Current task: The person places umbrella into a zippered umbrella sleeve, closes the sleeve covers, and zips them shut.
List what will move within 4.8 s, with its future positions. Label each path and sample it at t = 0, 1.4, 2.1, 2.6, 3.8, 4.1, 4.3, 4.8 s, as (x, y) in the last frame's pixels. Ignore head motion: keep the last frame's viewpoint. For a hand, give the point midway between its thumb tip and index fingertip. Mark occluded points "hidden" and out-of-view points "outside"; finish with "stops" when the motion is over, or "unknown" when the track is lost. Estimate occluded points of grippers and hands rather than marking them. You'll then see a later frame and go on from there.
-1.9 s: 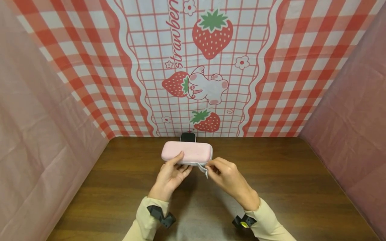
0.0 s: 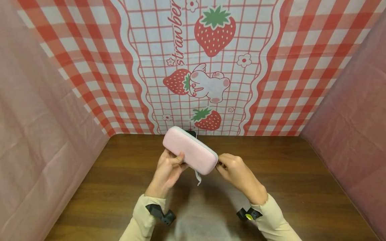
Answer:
pink zippered umbrella case: (191, 150) (206, 166) (213, 179) (212, 180) (213, 175) (213, 173) (213, 171) (214, 167)
left hand: (186, 147) (205, 161) (211, 174) (212, 183) (215, 184) (215, 183) (215, 181) (215, 177)
right hand: (220, 164) (215, 161) (221, 176) (221, 178) (219, 185) (219, 183) (219, 181) (219, 178)

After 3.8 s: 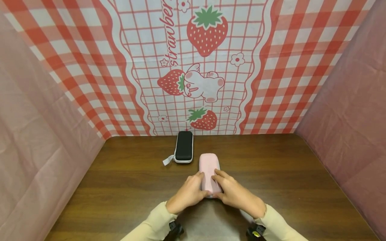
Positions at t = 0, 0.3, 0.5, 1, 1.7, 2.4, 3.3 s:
pink zippered umbrella case: (210, 175) (210, 173) (210, 171) (210, 167) (211, 161) (210, 156) (208, 149)
left hand: (212, 184) (212, 182) (212, 181) (211, 176) (210, 172) (210, 166) (208, 158)
right hand: (216, 184) (216, 183) (216, 181) (216, 177) (216, 171) (216, 165) (214, 158)

